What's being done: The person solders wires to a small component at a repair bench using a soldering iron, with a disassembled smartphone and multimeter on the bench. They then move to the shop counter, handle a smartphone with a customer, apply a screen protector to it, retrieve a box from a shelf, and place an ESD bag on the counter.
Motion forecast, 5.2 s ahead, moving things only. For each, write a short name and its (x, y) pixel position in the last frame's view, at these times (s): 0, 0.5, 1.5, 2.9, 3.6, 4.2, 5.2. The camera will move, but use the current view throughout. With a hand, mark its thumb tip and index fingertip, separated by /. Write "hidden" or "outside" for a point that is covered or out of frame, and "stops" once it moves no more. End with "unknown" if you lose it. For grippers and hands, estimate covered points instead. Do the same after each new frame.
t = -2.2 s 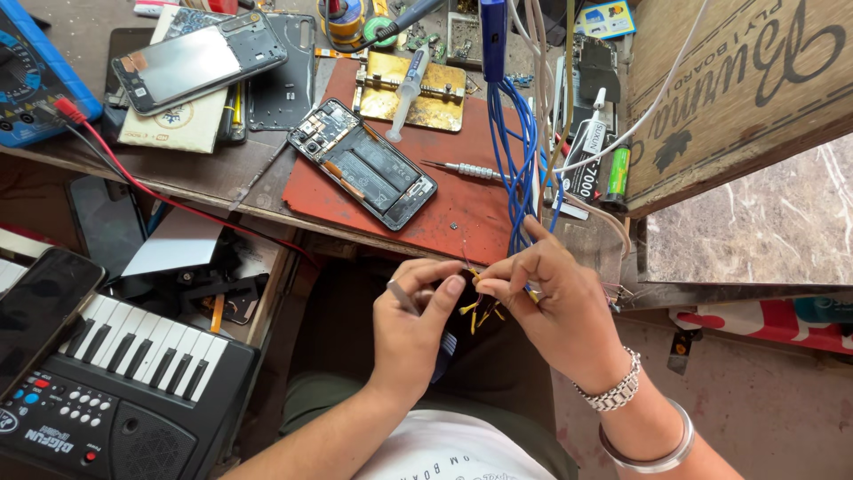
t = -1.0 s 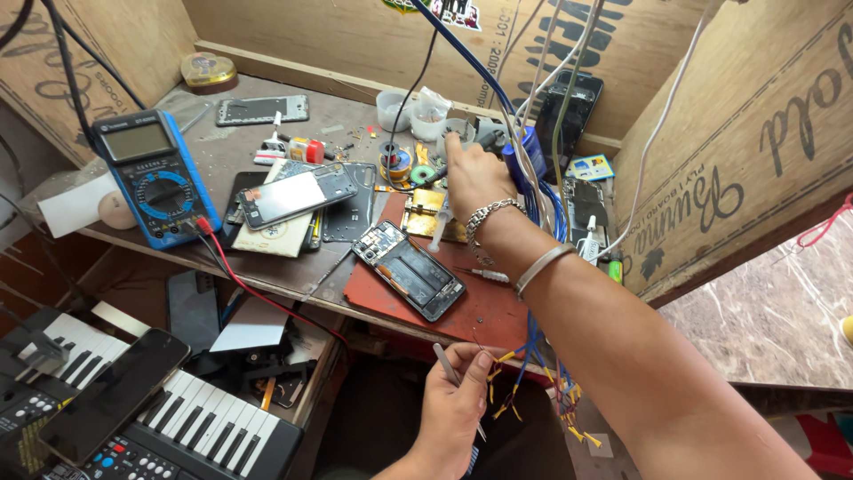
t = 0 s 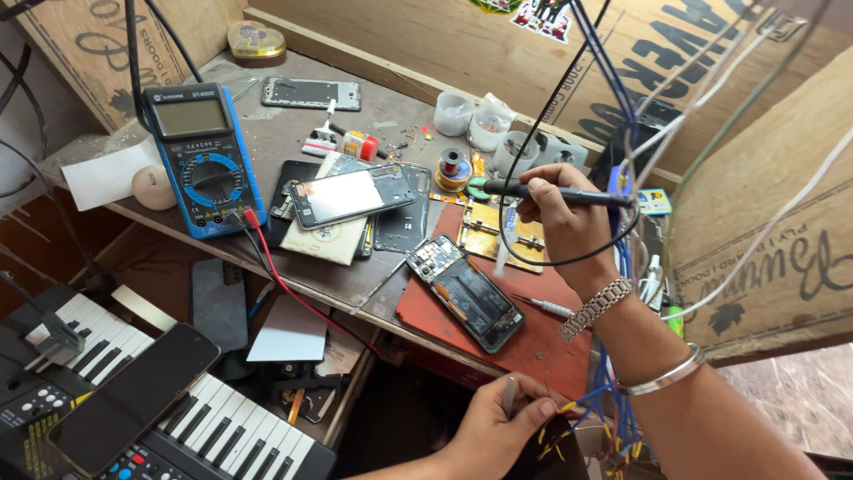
grey and black soldering iron: (566, 196) (544, 197) (527, 190) (526, 190) (533, 191) (604, 171) (576, 181)
metal tweezers: (509, 397) (524, 406) (528, 402) (525, 403) stops
right hand: (539, 182)/(524, 179) (507, 186)/(497, 185) (495, 185)/(487, 180) (491, 186)/(483, 181) (496, 186)/(488, 181) (572, 166)/(579, 165) (549, 172)/(559, 174)

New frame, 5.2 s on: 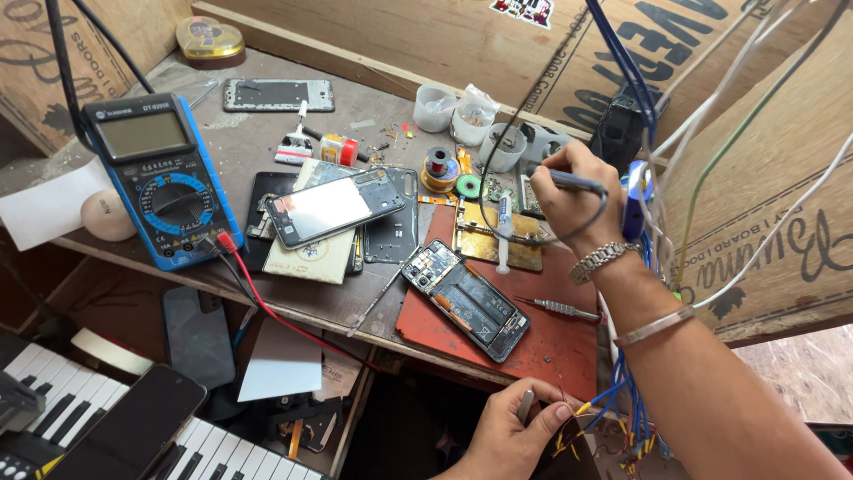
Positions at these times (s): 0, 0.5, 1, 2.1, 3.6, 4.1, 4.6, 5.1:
grey and black soldering iron: (569, 180) (527, 192) (517, 193) (514, 195) (515, 195) (517, 194) stops
right hand: (539, 170)/(549, 171) (487, 185)/(483, 182) (480, 191)/(477, 185) (474, 194)/(473, 185) (476, 194)/(476, 185) stops

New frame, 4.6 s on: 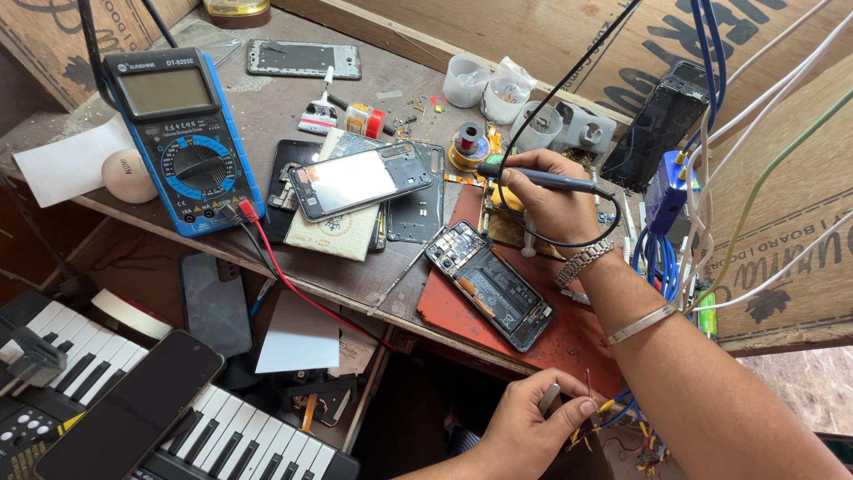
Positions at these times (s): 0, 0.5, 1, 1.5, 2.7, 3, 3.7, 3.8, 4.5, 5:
grey and black soldering iron: (546, 179) (553, 181) (764, 357) (727, 416) (667, 395) (676, 385) (653, 413) (652, 411) (653, 416) (653, 425)
metal tweezers: (548, 400) (545, 399) (524, 391) (507, 411) (498, 437) (503, 436) (511, 421) (511, 420) (549, 441) (558, 442)
blue cable with yellow-sleeved wire ends: (606, 405) (604, 404) (590, 399) (572, 414) (565, 420) (568, 415) (587, 406) (588, 405) (579, 392) (582, 391)
left hand: (591, 403)/(589, 405) (588, 403)/(585, 406) (570, 396)/(567, 399) (558, 403)/(557, 400) (548, 419)/(545, 411) (551, 419)/(543, 412) (563, 405)/(549, 400) (564, 405)/(549, 401) (570, 407)/(581, 381) (572, 408)/(577, 381)
right hand: (505, 175)/(504, 168) (508, 174)/(510, 168) (707, 314)/(661, 292) (692, 404)/(659, 366) (641, 394)/(638, 367) (645, 384)/(647, 350) (583, 419)/(620, 374) (579, 417)/(620, 375) (584, 411)/(625, 378) (583, 411)/(623, 389)

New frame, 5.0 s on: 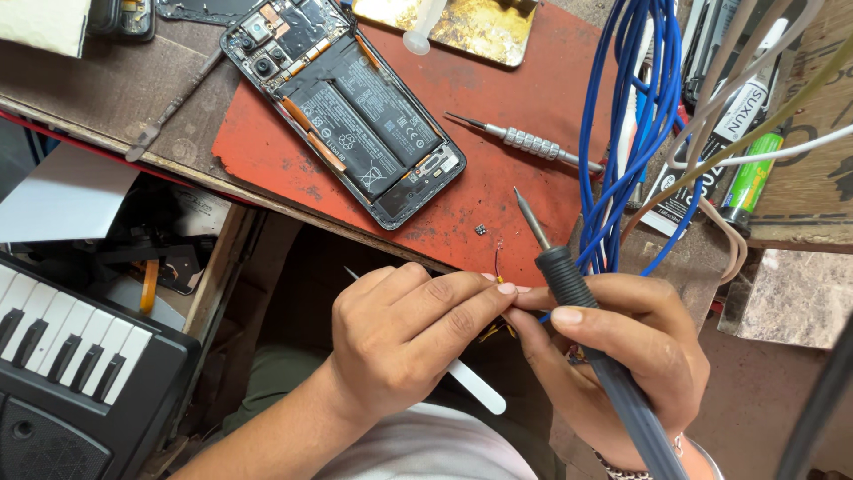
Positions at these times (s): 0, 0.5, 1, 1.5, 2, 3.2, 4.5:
grey and black soldering iron: (606, 363) (608, 362) (612, 361) (619, 356) (618, 356) (659, 339) (647, 319)
metal tweezers: (450, 365) (449, 360) (454, 355) (449, 352) (440, 358) (446, 350) (445, 337)
blue cable with yellow-sleeved wire ends: (510, 296) (509, 294) (507, 289) (506, 289) (506, 294) (527, 295) (526, 284)
left hand: (492, 316)/(504, 283) (496, 308)/(499, 279) (496, 299)/(500, 275) (502, 298)/(493, 283) (487, 300)/(497, 281) (490, 290)/(495, 276) (490, 281)/(493, 262)
right hand: (513, 317)/(571, 308) (517, 316)/(572, 302) (530, 323)/(575, 303) (532, 319)/(591, 296) (517, 312)/(590, 293) (631, 333)/(643, 290) (605, 301)/(616, 262)

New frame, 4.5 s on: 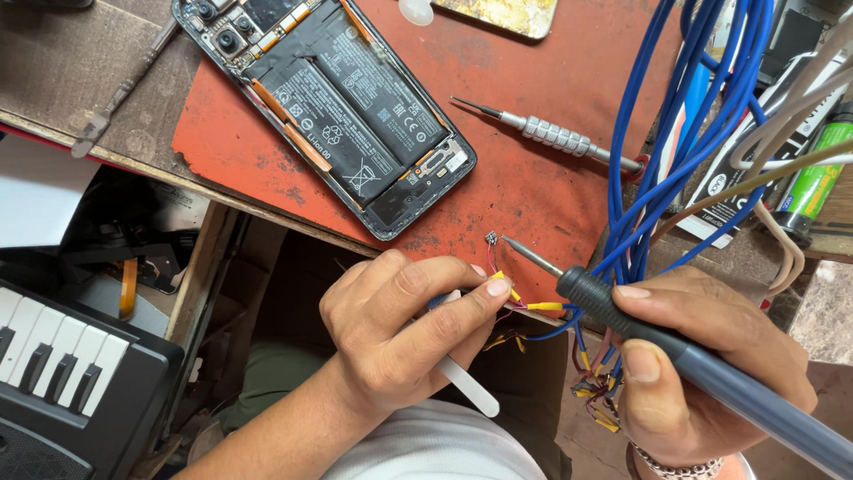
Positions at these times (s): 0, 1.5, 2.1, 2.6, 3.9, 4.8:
grey and black soldering iron: (686, 357) (676, 349) (675, 346) (676, 346) (682, 339) (683, 337)
right hand: (636, 332)/(650, 283) (622, 316)/(632, 280) (622, 318)/(629, 280) (625, 317)/(634, 276) (629, 315)/(642, 279) (632, 314)/(649, 275)

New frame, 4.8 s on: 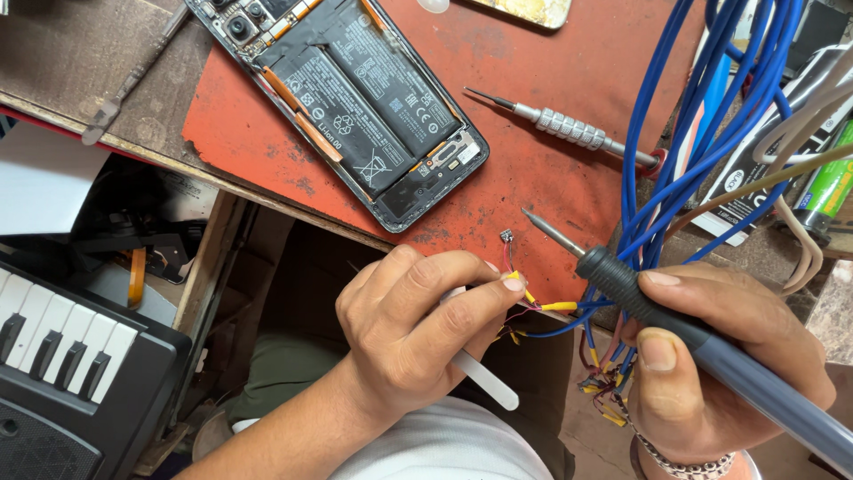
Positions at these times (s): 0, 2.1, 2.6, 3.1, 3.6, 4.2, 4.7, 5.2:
grey and black soldering iron: (701, 349) (693, 353) (693, 353) (692, 353) (690, 350) (703, 349) (706, 352) (715, 360)
right hand: (648, 325)/(666, 283) (637, 327)/(652, 291) (637, 324)/(648, 287) (632, 323)/(648, 287) (638, 329)/(651, 288) (647, 332)/(662, 290) (650, 332)/(671, 291) (663, 340)/(682, 286)

